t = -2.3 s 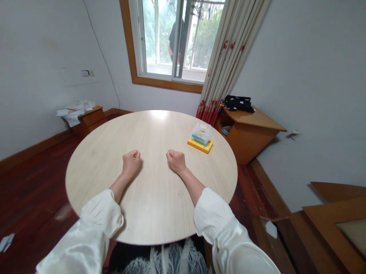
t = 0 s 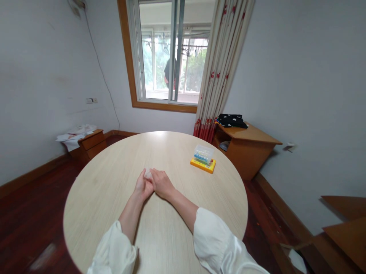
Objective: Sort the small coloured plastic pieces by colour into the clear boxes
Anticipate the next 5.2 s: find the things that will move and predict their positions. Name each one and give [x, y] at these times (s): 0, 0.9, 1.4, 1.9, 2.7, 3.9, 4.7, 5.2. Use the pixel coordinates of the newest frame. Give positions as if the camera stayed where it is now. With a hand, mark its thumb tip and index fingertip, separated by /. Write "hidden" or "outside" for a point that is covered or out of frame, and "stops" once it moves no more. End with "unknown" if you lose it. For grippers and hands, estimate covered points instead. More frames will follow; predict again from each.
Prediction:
small clear box with white label: [149, 174] [158, 176] [166, 175] [155, 168] [129, 169] [126, 171] stops
left hand: [147, 170]/[151, 169] [152, 170]/[162, 169] [165, 175]/[163, 167] [151, 167]/[151, 161] [116, 167]/[126, 165] [121, 168]/[119, 165] [120, 168]/[115, 162] [157, 167]/[166, 166]
right hand: [150, 178]/[148, 171] [168, 162]/[165, 167] [163, 168]/[156, 171] [160, 172]/[158, 170] [146, 179]/[150, 188] [169, 167]/[173, 170] [175, 160]/[178, 169] unknown

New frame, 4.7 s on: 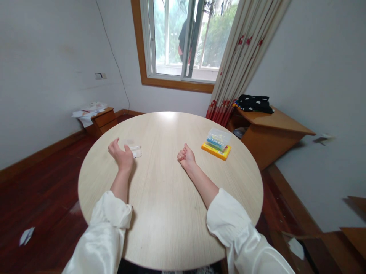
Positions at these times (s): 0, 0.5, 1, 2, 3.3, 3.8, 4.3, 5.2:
long clear plastic box: [218, 135] [218, 135] [218, 135] [218, 135] [216, 139] [170, 148] [163, 148] [166, 155]
left hand: [128, 147]/[123, 139] [166, 148]/[175, 148] [168, 147]/[178, 143] [172, 149]/[177, 150] [153, 147]/[148, 154] [157, 140]/[167, 144] [157, 144]/[164, 139] [161, 142]/[169, 141]

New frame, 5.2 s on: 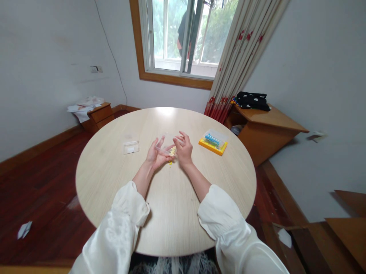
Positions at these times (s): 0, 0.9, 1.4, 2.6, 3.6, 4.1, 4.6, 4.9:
long clear plastic box: [164, 150] [178, 153] [156, 146] [154, 145] [157, 143] [153, 144] [144, 142] [142, 141]
clear box for blue pieces: [214, 139] [214, 139] [214, 139] [214, 139] [214, 139] [214, 139] [213, 138] [208, 133]
blue plastic pieces: [212, 139] [212, 139] [212, 139] [212, 139] [212, 139] [212, 139] [208, 138] [203, 133]
left hand: [159, 137]/[167, 136] [180, 152]/[181, 143] [144, 136]/[154, 133] [145, 138]/[151, 138] [152, 145]/[154, 143] [145, 149]/[144, 148] [137, 148]/[137, 147] [143, 142]/[144, 139]
right hand: [175, 138]/[178, 133] [173, 144]/[170, 143] unknown

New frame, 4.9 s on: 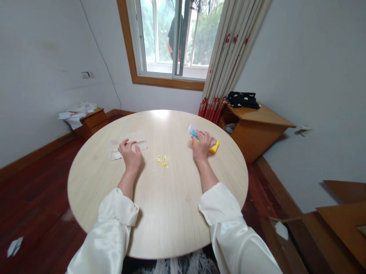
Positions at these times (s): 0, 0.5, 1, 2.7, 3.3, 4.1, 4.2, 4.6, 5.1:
clear box for blue pieces: [196, 134] [151, 146] [151, 147] [146, 148] [143, 147] [168, 144] [168, 142] [161, 143] [160, 145]
blue plastic pieces: [194, 133] [159, 148] [157, 154] [167, 153] [160, 162] stops
left hand: [137, 146]/[137, 143] [142, 139]/[152, 136] [145, 142]/[152, 137] [137, 141]/[141, 136] [129, 143]/[138, 137] [134, 144]/[138, 143] [133, 146]/[138, 145] [152, 149]/[154, 148] [156, 151]/[157, 148]
right hand: [194, 137]/[194, 132] [150, 154]/[149, 145] [151, 153]/[150, 145] [170, 142]/[167, 147] [163, 144]/[157, 148] [171, 143]/[169, 144] [173, 143]/[170, 143] [170, 149]/[167, 144] [166, 148]/[165, 148]

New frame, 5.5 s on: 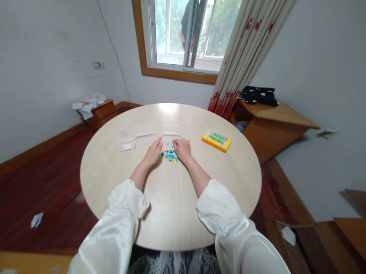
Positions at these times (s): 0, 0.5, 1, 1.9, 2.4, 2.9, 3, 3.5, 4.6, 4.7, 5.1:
clear box for green pieces: [217, 137] [217, 137] [217, 137] [217, 137] [212, 137] [178, 141] [168, 145] [163, 142] [168, 146] stops
green plastic pieces: [217, 138] [217, 138] [217, 138] [214, 137] [213, 137] [179, 141] [169, 146] [164, 144] [170, 146] stops
left hand: [162, 143]/[164, 139] [154, 141]/[158, 140] [152, 142]/[156, 141] [157, 145]/[153, 138] [157, 143]/[155, 136] [158, 134]/[168, 136] [156, 133]/[171, 136] [154, 134]/[166, 133] [159, 134]/[169, 135] [159, 134]/[169, 135] [164, 135]/[171, 134]
right hand: [174, 143]/[172, 144] [171, 144]/[169, 145] [172, 143]/[170, 141] [203, 132]/[206, 125] [209, 138]/[216, 136] [174, 143]/[180, 134] [164, 148]/[169, 136] [163, 149]/[164, 139] [180, 135]/[179, 134] [185, 133]/[183, 134] [187, 135]/[178, 139]

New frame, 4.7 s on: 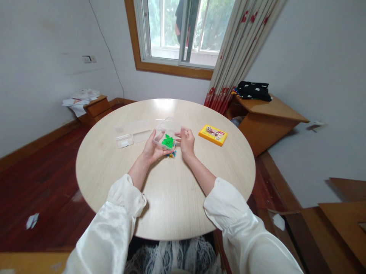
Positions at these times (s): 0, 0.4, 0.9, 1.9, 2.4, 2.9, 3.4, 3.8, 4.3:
clear box for green pieces: [166, 141] [166, 140] [169, 141] [165, 138] [164, 137] [163, 139] [184, 134] stops
green plastic pieces: [168, 142] [167, 141] [171, 142] [167, 150] stops
left hand: [156, 129]/[166, 130] [162, 130]/[168, 129] [170, 136]/[173, 133] [164, 137]/[168, 131] [150, 129]/[164, 129] [150, 130]/[163, 131] [149, 138]/[152, 132] [156, 141]/[158, 136] [156, 143]/[157, 137]
right hand: [182, 127]/[180, 129] [184, 130]/[176, 134] [178, 136]/[174, 134] [174, 138]/[172, 135] [177, 132]/[173, 138] [163, 144]/[156, 143] [184, 138]/[179, 137] [180, 140]/[176, 138] [176, 141]/[173, 137]

